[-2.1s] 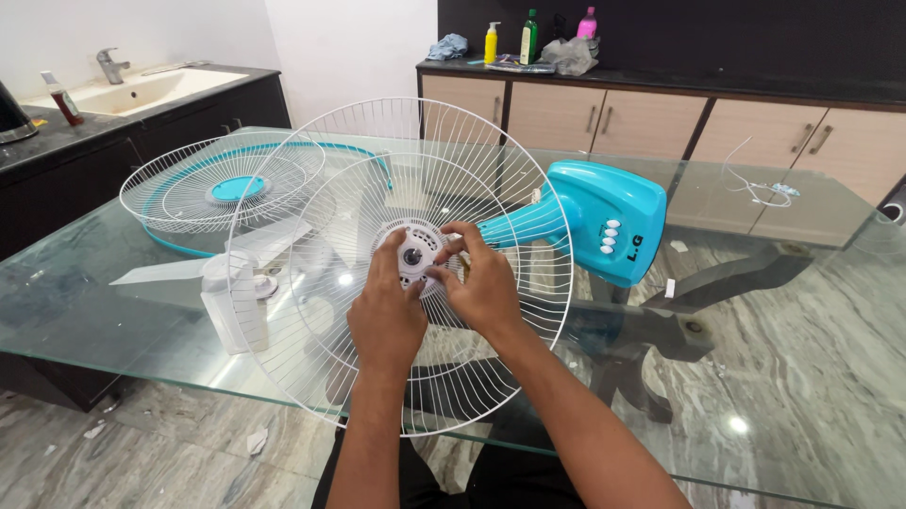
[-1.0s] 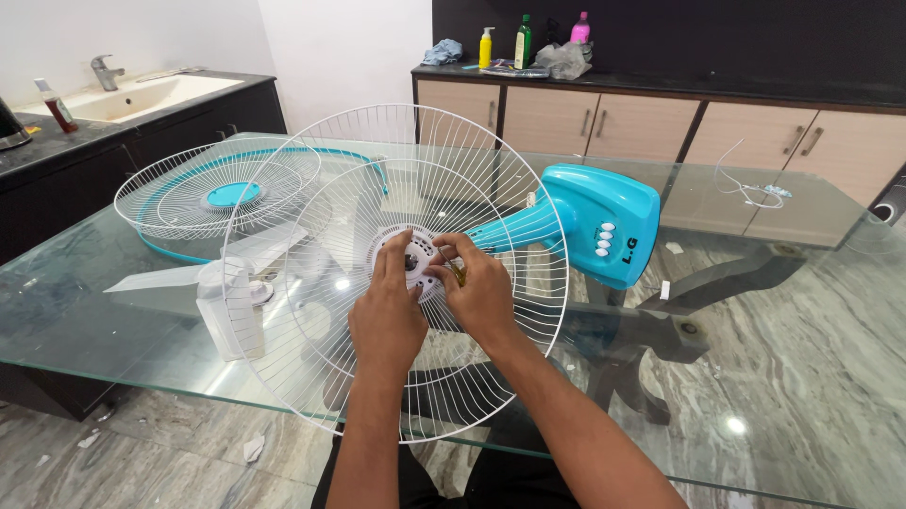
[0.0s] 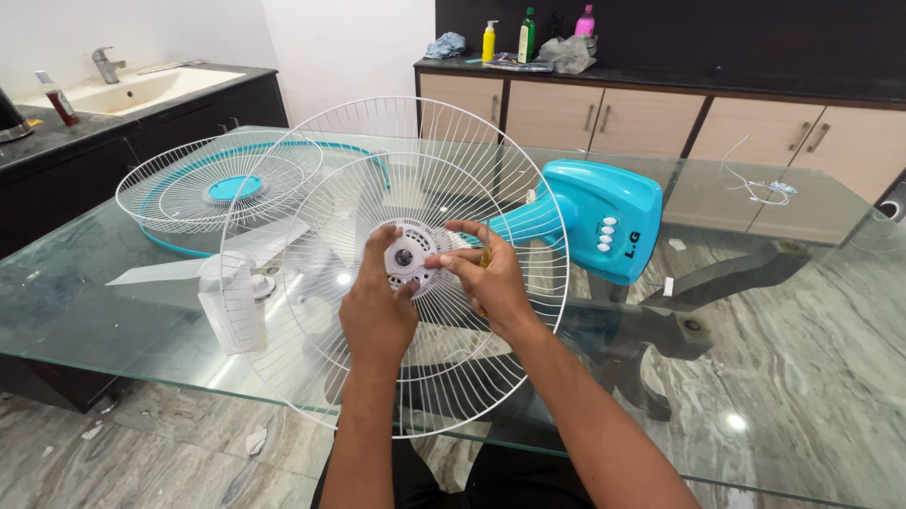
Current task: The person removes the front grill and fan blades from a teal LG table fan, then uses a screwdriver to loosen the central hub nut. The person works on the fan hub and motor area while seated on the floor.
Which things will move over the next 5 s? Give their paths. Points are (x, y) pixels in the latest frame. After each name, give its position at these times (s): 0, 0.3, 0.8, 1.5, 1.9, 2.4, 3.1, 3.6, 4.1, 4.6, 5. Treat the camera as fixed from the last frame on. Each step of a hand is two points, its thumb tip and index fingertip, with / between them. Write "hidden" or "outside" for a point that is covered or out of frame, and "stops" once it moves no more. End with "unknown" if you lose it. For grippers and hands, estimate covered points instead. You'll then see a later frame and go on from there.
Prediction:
yellow-handled screwdriver: (484, 263) (486, 280) (475, 287) (483, 279) (479, 282) (477, 267) (455, 281) (458, 275) (439, 277) (463, 272) (459, 275)
left hand: (416, 287)/(390, 232) (415, 285)/(388, 237) (413, 286)/(392, 229) (419, 283)/(383, 241) (420, 284)/(385, 252) (417, 284)/(383, 254) (417, 285)/(384, 271) (414, 284)/(381, 261) (415, 281)/(394, 263) (417, 281)/(387, 245) (416, 281)/(387, 263)
right hand: (447, 259)/(450, 227) (450, 255)/(451, 227) (438, 266)/(438, 263) (459, 239)/(451, 234) (450, 246)/(449, 242) (437, 251)/(440, 252) (428, 292)/(435, 238) (428, 275)/(437, 235) (423, 295)/(421, 237) (447, 275)/(449, 242) (437, 277)/(446, 233)

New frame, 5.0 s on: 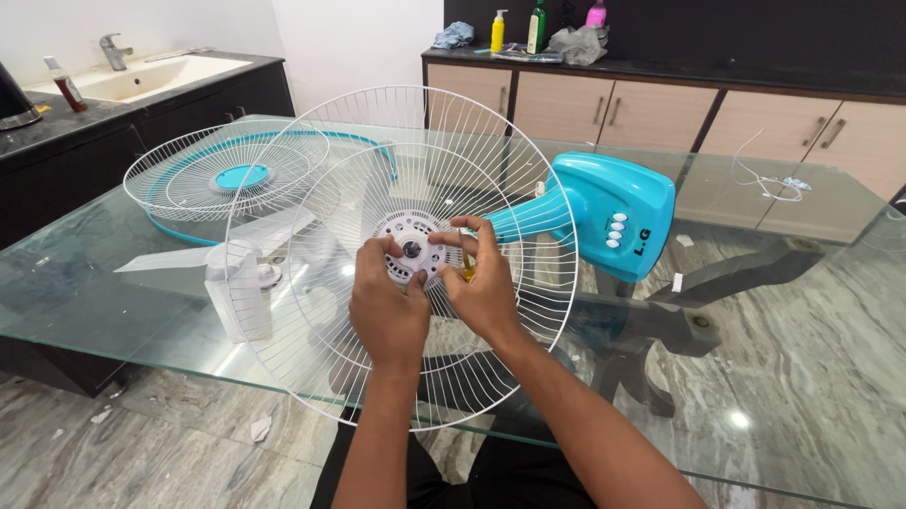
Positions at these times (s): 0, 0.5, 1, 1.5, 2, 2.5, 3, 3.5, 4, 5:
right hand: (444, 269)/(454, 224) (446, 267)/(451, 218) (457, 257)/(444, 246) (458, 263)/(442, 254) (457, 259)/(444, 242) (451, 259)/(438, 244) (441, 261)/(445, 224) (422, 273)/(436, 229) (425, 267)/(437, 226) (451, 264)/(448, 231)

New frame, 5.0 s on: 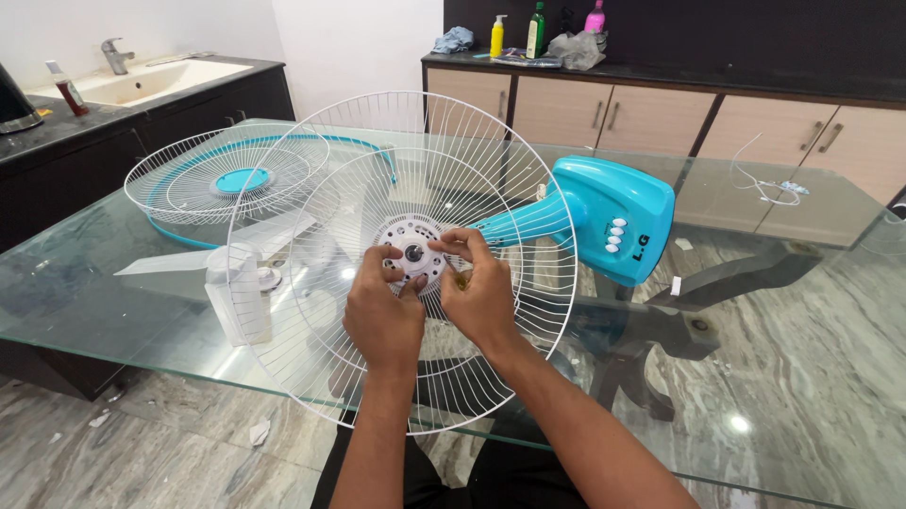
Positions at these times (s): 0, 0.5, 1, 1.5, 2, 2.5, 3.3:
left hand: (420, 280)/(396, 258) (420, 284)/(385, 242) (422, 282)/(392, 248) (423, 278)/(395, 266) (423, 282)/(394, 249) (422, 284)/(390, 238) (420, 281)/(395, 261)
right hand: (450, 269)/(448, 237) (452, 270)/(448, 235) (449, 271)/(452, 229) (438, 273)/(444, 233) (454, 261)/(456, 237) (439, 269)/(435, 242) (429, 278)/(432, 235)

